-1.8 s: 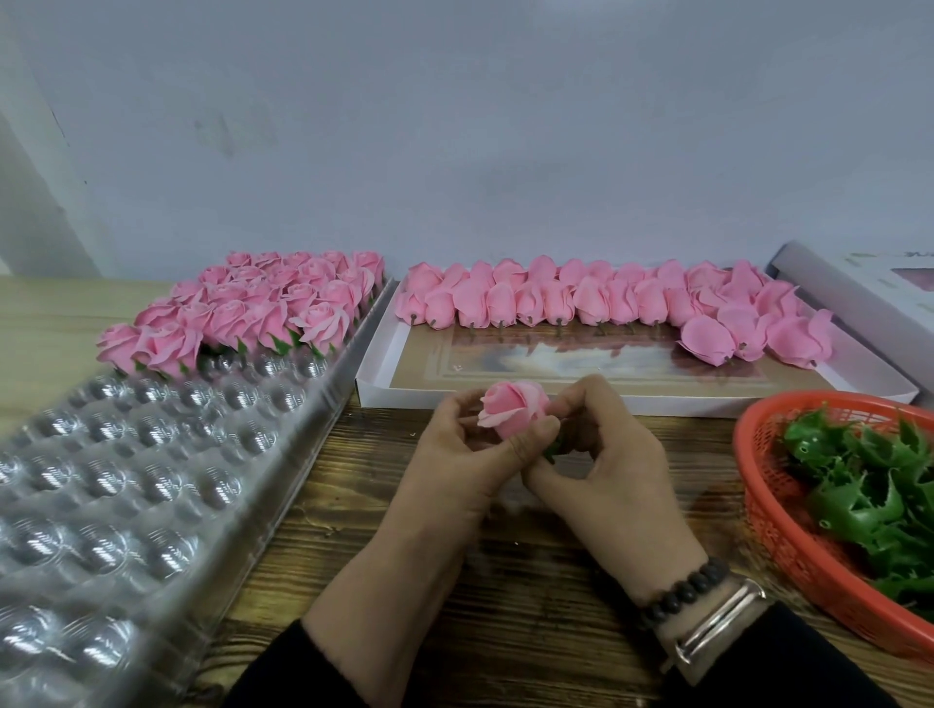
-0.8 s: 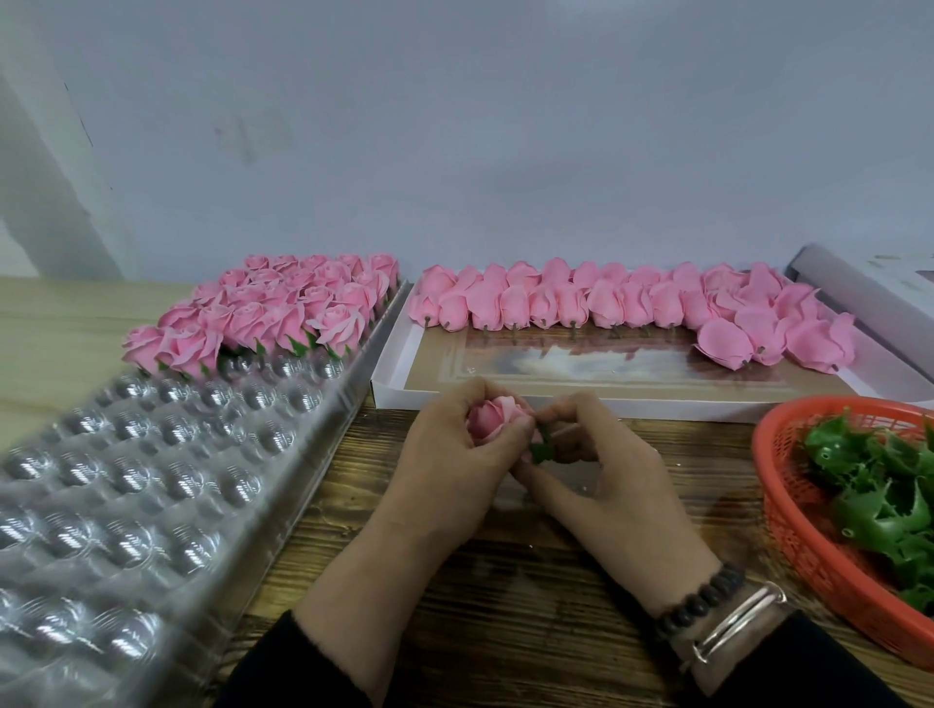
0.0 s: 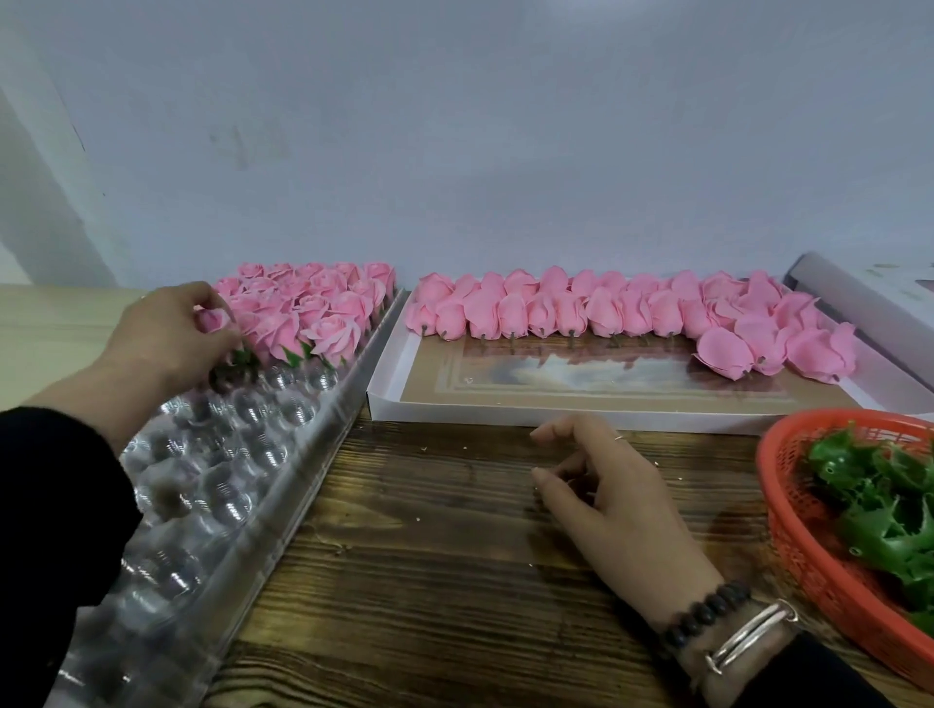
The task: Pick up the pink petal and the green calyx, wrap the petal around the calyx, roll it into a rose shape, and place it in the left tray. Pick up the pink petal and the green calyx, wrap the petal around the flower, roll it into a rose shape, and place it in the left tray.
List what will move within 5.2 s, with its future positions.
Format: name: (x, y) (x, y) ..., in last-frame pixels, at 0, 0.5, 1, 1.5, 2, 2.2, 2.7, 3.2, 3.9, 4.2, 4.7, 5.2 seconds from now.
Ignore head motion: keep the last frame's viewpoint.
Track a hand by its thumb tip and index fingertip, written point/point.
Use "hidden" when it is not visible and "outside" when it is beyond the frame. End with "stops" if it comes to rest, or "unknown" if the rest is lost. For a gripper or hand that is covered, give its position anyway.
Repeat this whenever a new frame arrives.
pink rose with green calyx: (213, 321) (228, 339) (235, 347) (239, 353) (224, 362) stops
pink petal rose bud: (724, 353) (724, 353) (724, 353) (724, 353) (724, 353) (724, 353) (724, 353) (724, 353) (713, 345) (711, 347) (701, 356) (700, 354)
left hand: (240, 328)/(229, 325) (240, 350)/(232, 337) (245, 356)/(235, 343) (243, 361)/(239, 355) (248, 290)/(216, 301) (360, 276)/(358, 308) (541, 417)/(569, 457) (543, 427)/(561, 472) (563, 427)/(547, 487) stops
right hand: (524, 473)/(525, 447) (524, 473)/(521, 447) (526, 474)/(524, 446) (524, 478)/(521, 451) (524, 477)/(521, 452) (526, 476)/(523, 451) (547, 463)/(542, 452) (512, 400)/(504, 384) (703, 330)/(703, 314) (701, 334)/(697, 329) (686, 356)/(680, 335) (675, 346)/(686, 335)

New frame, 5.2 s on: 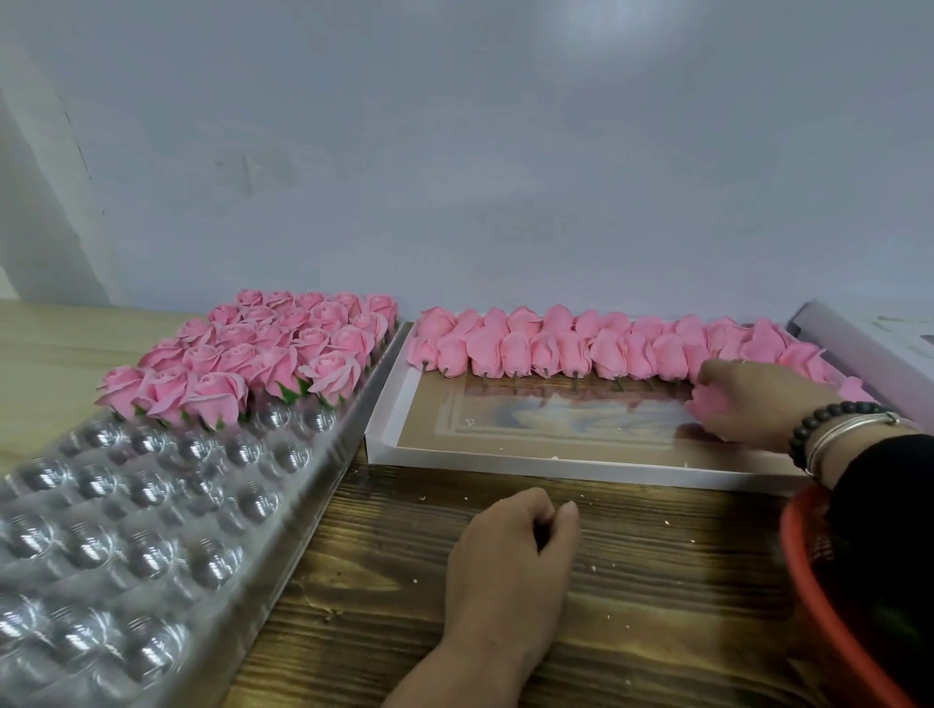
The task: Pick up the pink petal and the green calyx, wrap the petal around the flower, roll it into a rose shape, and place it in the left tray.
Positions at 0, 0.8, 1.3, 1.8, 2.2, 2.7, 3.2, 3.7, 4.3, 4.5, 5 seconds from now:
pink petal rose bud: (709, 404) (620, 495) (566, 515) (528, 485) (539, 500) (520, 486) (519, 500) (516, 509) (506, 507) (490, 489) (555, 526)
left hand: (575, 490)/(552, 556) (574, 486)/(623, 528) (592, 503)/(617, 496) (530, 458)/(557, 459) (570, 485)/(577, 488) (534, 449)/(574, 463) (575, 460)/(583, 478) (552, 477)/(586, 484) (552, 477)/(539, 465) (543, 482)/(508, 430) (587, 539)/(538, 385)
right hand: (682, 393)/(693, 382) (599, 500)/(616, 458) (547, 515)/(542, 469) (562, 490)/(579, 493) (566, 491)/(568, 498) (508, 543)/(535, 490) (508, 532)/(509, 514) (504, 540)/(517, 521) (498, 542)/(509, 546) (541, 501)/(549, 492) (526, 517)/(527, 508)

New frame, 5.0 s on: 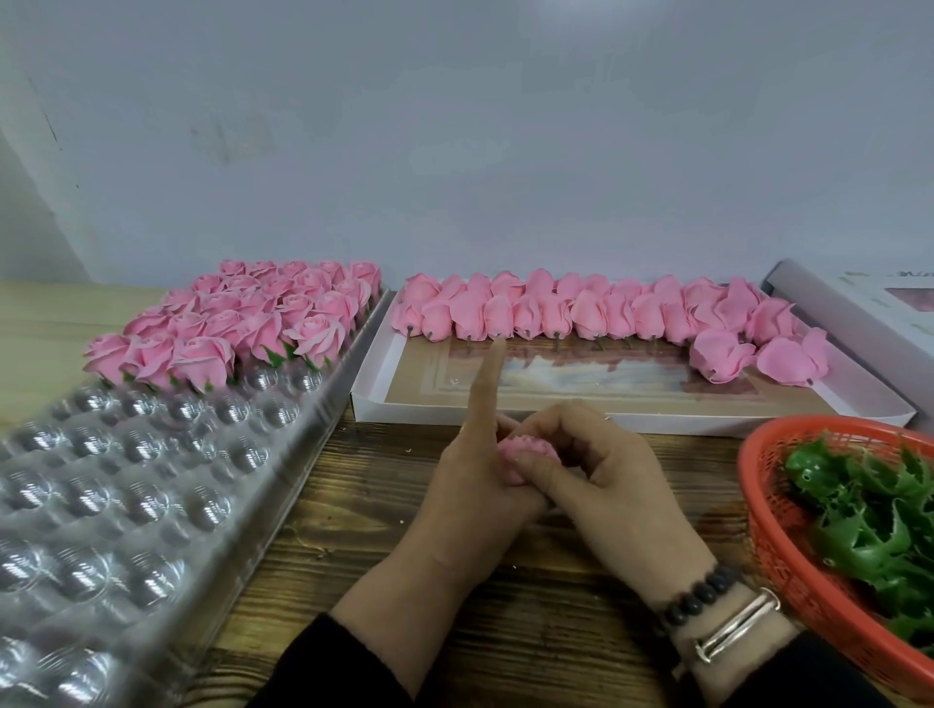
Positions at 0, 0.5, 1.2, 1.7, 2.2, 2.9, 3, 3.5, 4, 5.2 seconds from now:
pink petal rose bud: (525, 457) (528, 461) (475, 432) (479, 435) (477, 448) (514, 458) (518, 461) (520, 459) (513, 451) (537, 459)
left hand: (560, 477)/(511, 332) (560, 478)/(547, 442) (521, 405)/(545, 417) (527, 401)/(550, 425) (518, 409)/(542, 415) (551, 479)/(514, 337) (559, 489)/(518, 340) (561, 498)/(540, 441) (546, 474)/(561, 463) (528, 444)/(540, 429)
right hand: (501, 455)/(502, 446) (499, 460)/(502, 452) (473, 492)/(498, 429) (477, 483)/(488, 446) (483, 465)/(481, 478) (492, 479)/(480, 432) (495, 468)/(487, 448) (517, 458)/(506, 450) (488, 472)/(486, 424) (502, 500)/(485, 421)

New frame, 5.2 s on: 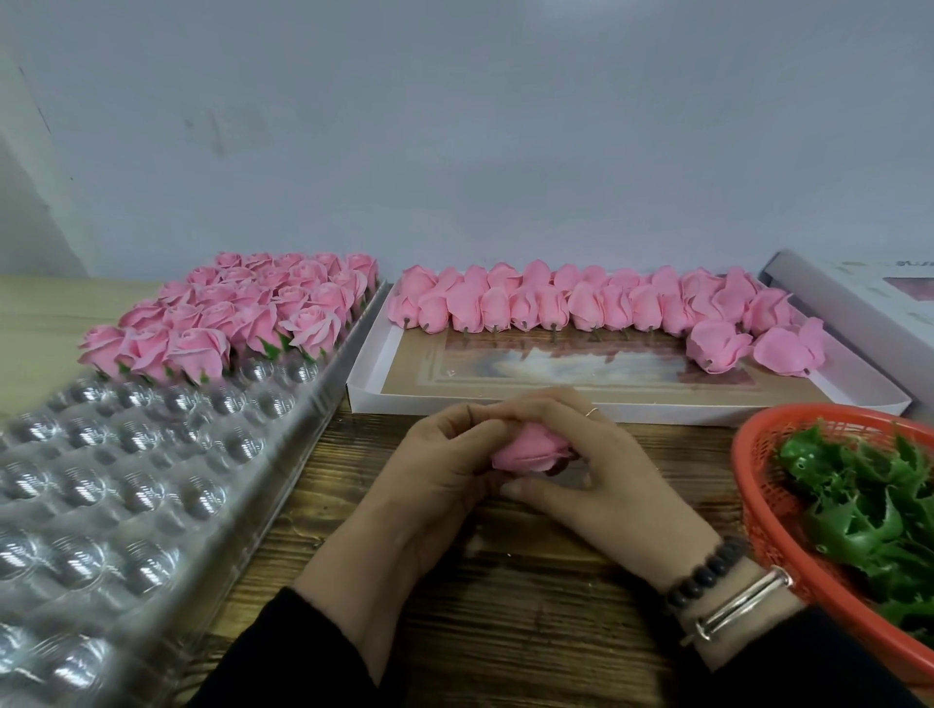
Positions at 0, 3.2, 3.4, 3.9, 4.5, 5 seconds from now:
pink petal rose bud: (531, 448) (536, 447) (547, 426) (521, 418) (517, 425) (526, 430)
green plastic calyx: hidden (516, 374) (435, 413) (469, 418) (478, 422) (496, 433)
left hand: (522, 432)/(535, 418) (498, 369)/(535, 346) (421, 408)/(448, 380) (460, 423)/(490, 395) (473, 428)/(502, 401) (504, 459)/(538, 405)
right hand: (497, 489)/(479, 410) (531, 436)/(532, 424) (549, 419)/(554, 412) (519, 421)/(523, 402) (508, 431)/(509, 416) (509, 431)/(515, 428)

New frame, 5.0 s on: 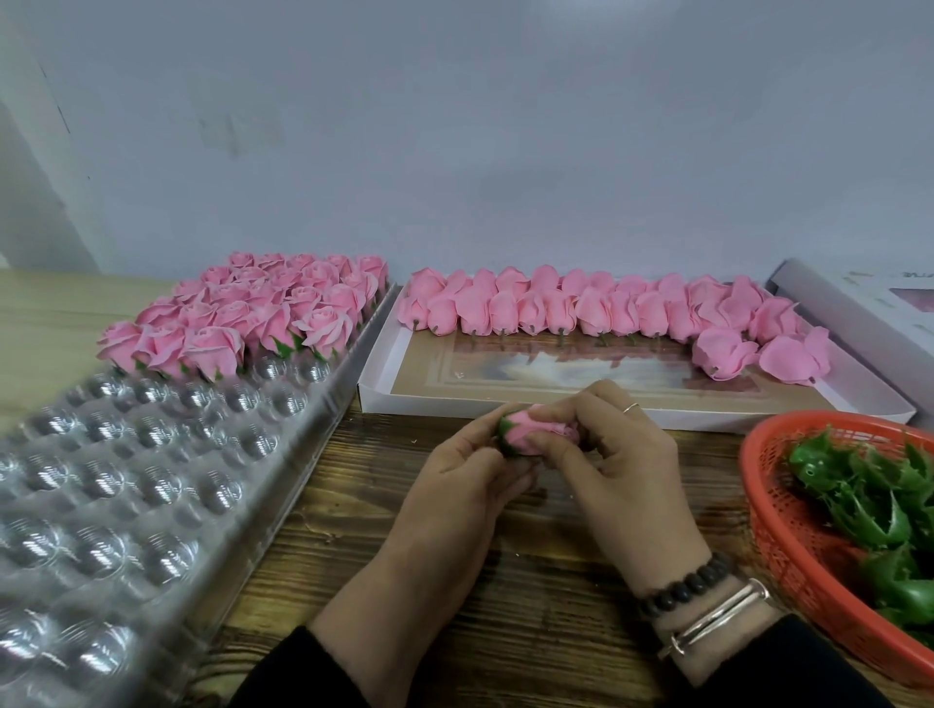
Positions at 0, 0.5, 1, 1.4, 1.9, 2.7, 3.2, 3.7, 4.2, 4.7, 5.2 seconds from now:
pink petal rose bud: (536, 432) (511, 454) (513, 473) (441, 423) (444, 433) (451, 430) (446, 425) (487, 444) (514, 446) (505, 477) (496, 452)
green plastic calyx: (506, 435) (479, 459) (480, 466) (480, 473) (494, 464) (494, 453) (491, 452) hidden hidden hidden hidden
left hand: (513, 460)/(547, 408) (525, 470)/(498, 464) (544, 509)/(556, 470) (523, 414)/(536, 424) (487, 396)/(533, 397) (500, 401)/(543, 409) (526, 410)/(537, 416) (523, 459)/(522, 392) (554, 509)/(508, 345) (543, 507)/(550, 483) (534, 468)/(528, 469)
right hand: (519, 433)/(525, 430) (490, 452)/(490, 440) (480, 486)/(479, 464) (531, 401)/(518, 379) (471, 485)/(483, 437) (459, 475)/(468, 456) (463, 470)/(465, 467) (479, 480)/(466, 416) (506, 450)/(509, 441) (479, 490)/(482, 480) (463, 490)/(467, 418)

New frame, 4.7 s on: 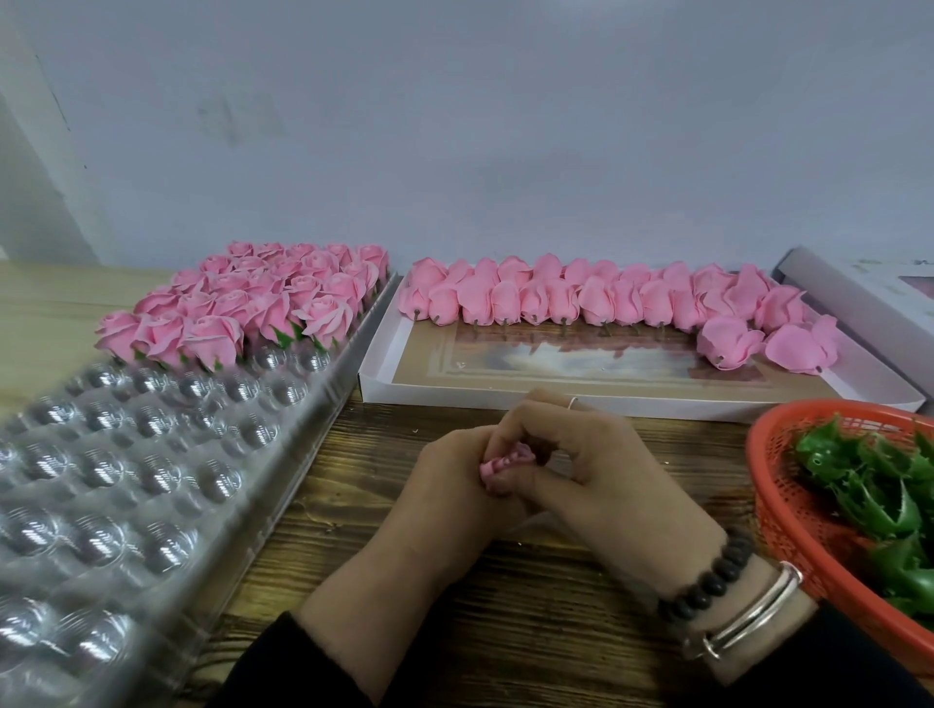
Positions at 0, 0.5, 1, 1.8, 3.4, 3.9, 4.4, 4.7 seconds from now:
pink petal rose bud: (508, 466) (498, 441) (506, 451) hidden hidden hidden (538, 466) (518, 438)
left hand: (546, 496)/(553, 472) (537, 458)/(531, 458) (540, 493)/(532, 439) (576, 455)/(603, 451) (557, 489)/(590, 481) (553, 442)/(578, 445) (569, 487)/(585, 497) (557, 450)/(564, 457)
right hand: (481, 478)/(484, 469) (464, 479)/(469, 405) (483, 463)/(490, 456) (487, 414)/(457, 430) (471, 471)/(420, 442) (497, 412)/(456, 392) (474, 473)/(449, 424) (491, 443)/(477, 374)

